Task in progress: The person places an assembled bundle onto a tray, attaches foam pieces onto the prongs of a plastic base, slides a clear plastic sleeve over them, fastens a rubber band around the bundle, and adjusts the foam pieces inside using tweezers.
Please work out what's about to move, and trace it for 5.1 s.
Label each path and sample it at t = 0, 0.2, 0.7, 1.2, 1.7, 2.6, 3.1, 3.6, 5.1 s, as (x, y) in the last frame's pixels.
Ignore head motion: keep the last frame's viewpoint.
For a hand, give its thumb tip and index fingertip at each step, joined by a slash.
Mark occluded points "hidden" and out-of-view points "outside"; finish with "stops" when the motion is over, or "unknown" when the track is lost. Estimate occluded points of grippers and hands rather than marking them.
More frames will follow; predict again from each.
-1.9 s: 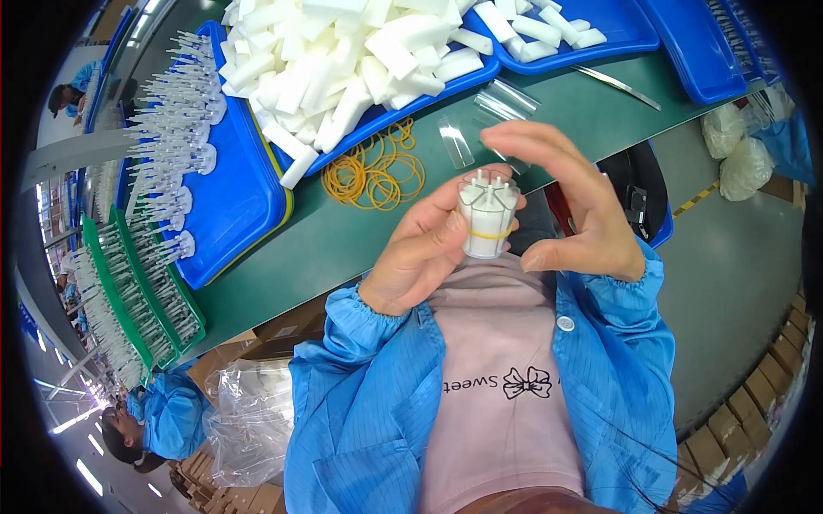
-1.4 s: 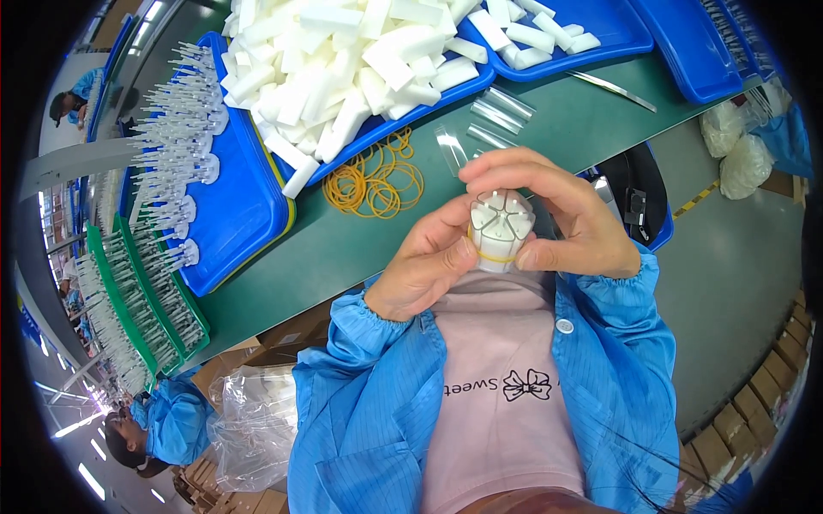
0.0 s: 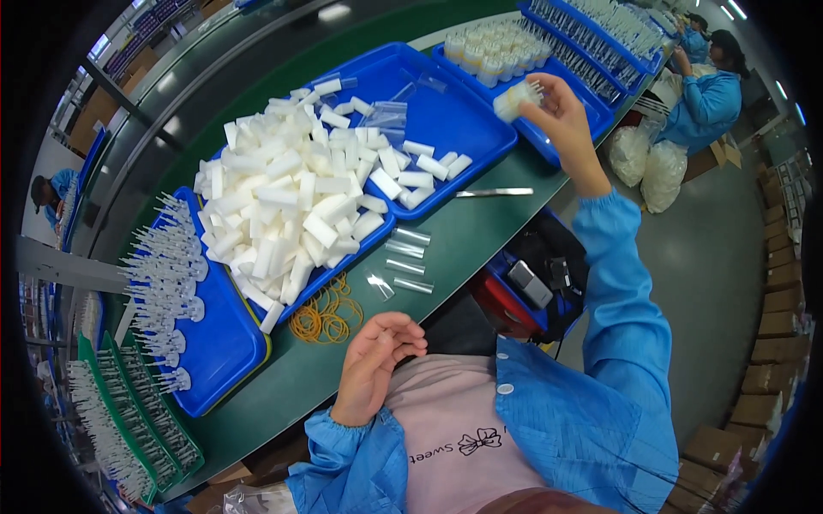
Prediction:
rubber-banded foam bundle in clear sleeve: (517, 100) (528, 83) (557, 67) stops
round plastic base with prongs: (176, 380) (176, 380) (176, 380) (176, 380) (176, 380) (178, 378) (186, 372) (193, 376) (260, 374)
handful of white foam pieces: hidden hidden hidden hidden hidden (348, 112) (352, 99) (344, 94) (355, 248)
left hand: (383, 332)/(407, 322) (372, 338)/(392, 326) (339, 340)/(355, 326) (333, 346)/(349, 334) (217, 371)/(194, 349) (165, 358)/(153, 344) (187, 383)/(171, 371) (197, 386)/(177, 376) (261, 384)/(248, 373)
right hand: (523, 106)/(525, 79) (523, 86)/(536, 70) (554, 69)/(567, 58) (571, 77)/(575, 65) (411, 65)/(395, 53) (361, 120)/(349, 104) (358, 111)/(347, 99) (357, 96)/(342, 90) (374, 231)/(334, 238)

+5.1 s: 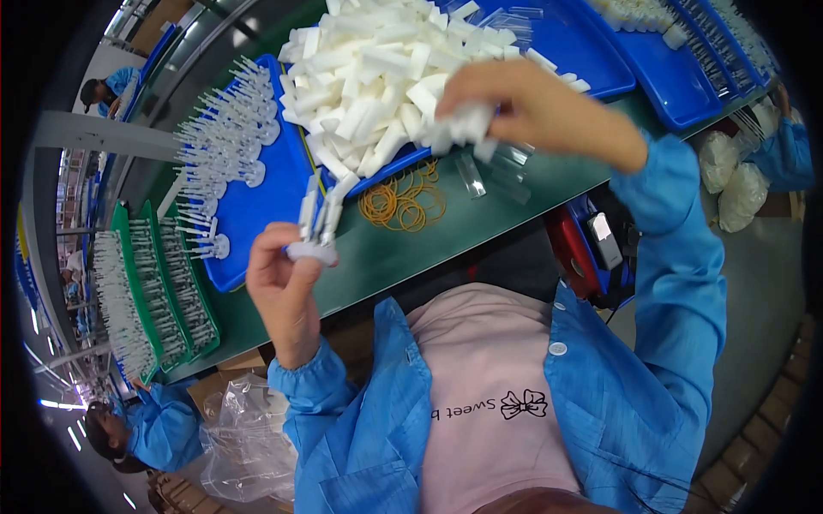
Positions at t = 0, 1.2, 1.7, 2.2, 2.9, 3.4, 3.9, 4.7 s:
round plastic base with prongs: (312, 247) (277, 213) (277, 224) (276, 208) (275, 216) (319, 250) (340, 266) (348, 251)
handful of white foam pieces: (463, 128) (434, 198) stops
left hand: (312, 255)/(301, 240) (309, 250)/(296, 229) (314, 257)/(300, 236) (309, 242)/(297, 225) (302, 247)/(288, 231) (332, 276)/(311, 259) (349, 289)/(326, 268) (356, 278)/(334, 256)
right hand: (488, 117)/(445, 111) (338, 15)/(378, 12) (325, 23)/(346, 25) (287, 27)/(310, 45) outside (468, 8)/(469, 6) (452, 45)/(457, 30) (489, 114)/(450, 46)

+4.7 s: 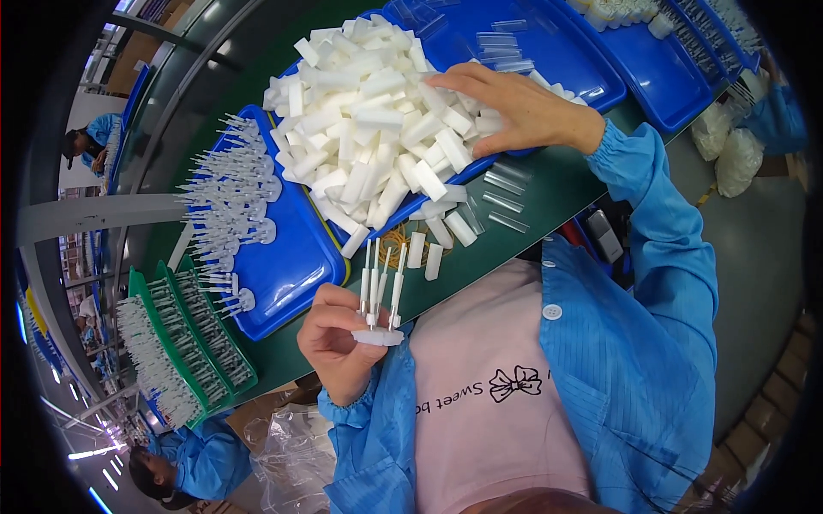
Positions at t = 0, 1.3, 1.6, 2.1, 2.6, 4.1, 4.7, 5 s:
round plastic base with prongs: (378, 329) (322, 309) (285, 311) (250, 353) (266, 338) (271, 305) stops
handful of white foam pieces: hidden (528, 116) (528, 116) (528, 116) (539, 113) (441, 138) hidden hidden
white foam piece: hidden hidden hidden hidden hidden hidden (449, 50) (476, 34)
left hand: (386, 341)/(363, 322) (320, 320)/(301, 302) (283, 323)/(268, 308) (247, 380)/(229, 357) (262, 357)/(247, 336) (262, 325)/(245, 306) stops
right hand: (480, 148)/(434, 84) (394, 248)/(370, 241) (405, 265)/(337, 253) (541, 78)/(514, 46) (554, 140)/(530, 74) (442, 146)/(423, 129) (458, 55)/(436, 22) (496, 40)/(485, 30)

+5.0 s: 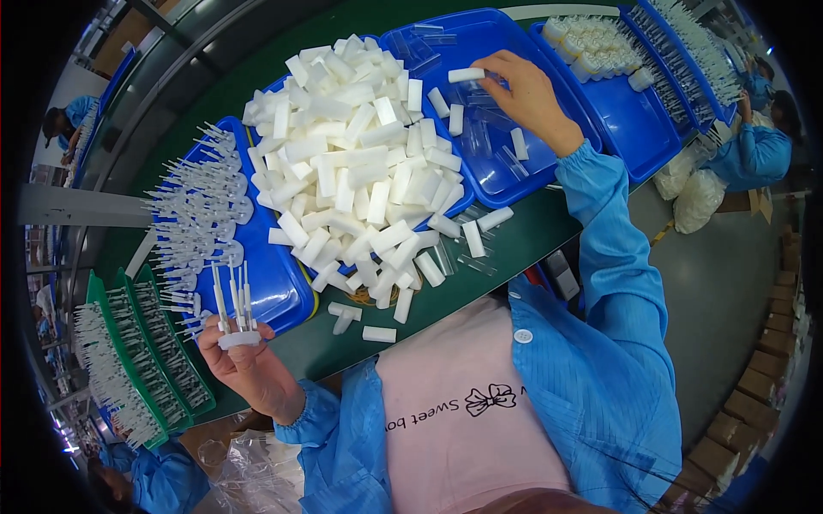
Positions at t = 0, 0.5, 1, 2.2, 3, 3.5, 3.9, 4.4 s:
white foam piece: (465, 75) (453, 99) hidden hidden hidden hidden hidden hidden
small bunch of white foam pieces: hidden hidden (455, 122) (445, 94) (438, 63) (431, 89) (411, 78) hidden
right hand: (484, 84)/(475, 72) (465, 120)/(426, 81) (470, 142)/(430, 96) (438, 108)/(437, 86) (438, 75)/(454, 66) (430, 105)/(442, 90) (392, 57)/(389, 66) (527, 59)/(517, 56)

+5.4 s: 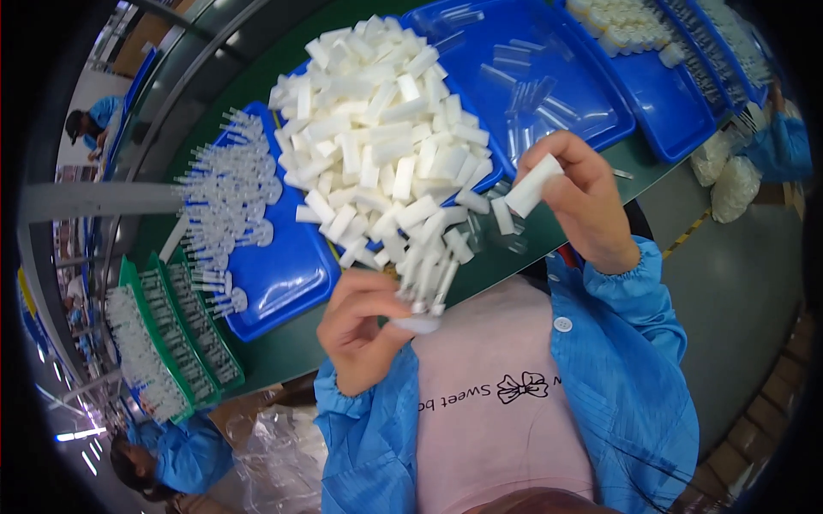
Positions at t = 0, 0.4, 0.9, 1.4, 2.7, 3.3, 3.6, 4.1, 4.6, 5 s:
round plastic base with prongs: (417, 316) (454, 311) (458, 308) (416, 291) (459, 291) (463, 292) (440, 283) (463, 298) stops
white foam piece: (534, 185) (495, 205) (479, 290) (428, 261) (479, 267) (486, 271) (459, 258) (488, 280) stops
white foam piece: (503, 216) (503, 214) (502, 212) (502, 210) (492, 212) (481, 265) (454, 254) (479, 274) (477, 279) (472, 274)
white foam piece: (523, 194) (523, 194) (523, 194) hidden hidden hidden (530, 202) (529, 211) (511, 223) (495, 250)
left hand: (419, 323)/(403, 307) (456, 323)/(446, 302) (464, 316)/(449, 288) (419, 306)/(397, 280) (455, 305)/(462, 286) (457, 308)/(453, 284) (438, 296)/(433, 276) (456, 303)/(465, 289) (464, 317)/(470, 302) (461, 315)/(470, 296)
right hand: (543, 184)/(529, 159) (506, 186)/(491, 180) (494, 271)/(495, 257) (493, 221)/(493, 184) (498, 191)/(486, 186) (507, 241)/(499, 227) (544, 212)/(547, 199) (543, 201)/(534, 198) (524, 201)/(517, 209) (503, 227)/(504, 220)

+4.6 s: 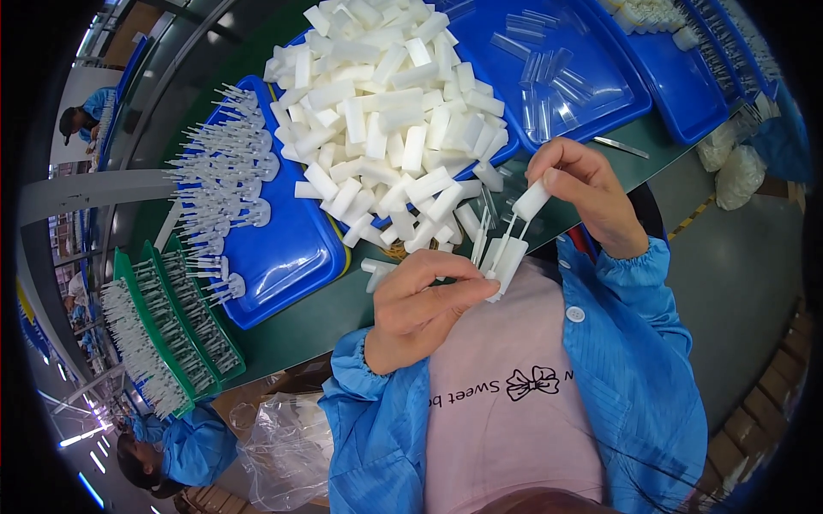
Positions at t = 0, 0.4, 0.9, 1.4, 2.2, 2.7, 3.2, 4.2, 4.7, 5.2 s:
round plastic base with prongs: (485, 283) (483, 284) (470, 273) (437, 269) (476, 280) (472, 293) (431, 285) (464, 285) stops
white foam piece: (508, 263) (508, 263) (496, 252) (464, 242) (501, 257) hidden hidden hidden hidden hidden
white foam piece: (532, 199) (516, 227) (487, 247) (451, 239) (493, 253) hidden hidden hidden hidden hidden
white foam piece: (487, 176) (487, 176) (487, 176) (506, 167) (498, 195) (487, 269) (448, 260) (485, 264) (490, 268) (490, 278)
white foam piece: hidden hidden hidden hidden (450, 203) (450, 203) (454, 194) (487, 187) (494, 223) (480, 265)
left hand: (481, 300)/(490, 284) (478, 298)/(491, 278) (464, 284)/(457, 256) (436, 279)/(421, 253) (468, 298)/(478, 273) (473, 301)/(463, 268) (422, 290)/(424, 271) (457, 317)/(474, 297) (459, 316)/(478, 298) (454, 310)/(473, 297)
right hand: (549, 175)/(540, 184) (527, 202)/(526, 195) (512, 204)/(505, 178) (501, 178)/(501, 144) (514, 177)/(489, 164) (500, 249)/(498, 239) (480, 199)/(447, 198) (489, 172)/(465, 147) (503, 193)/(504, 197) (493, 255)/(505, 239)

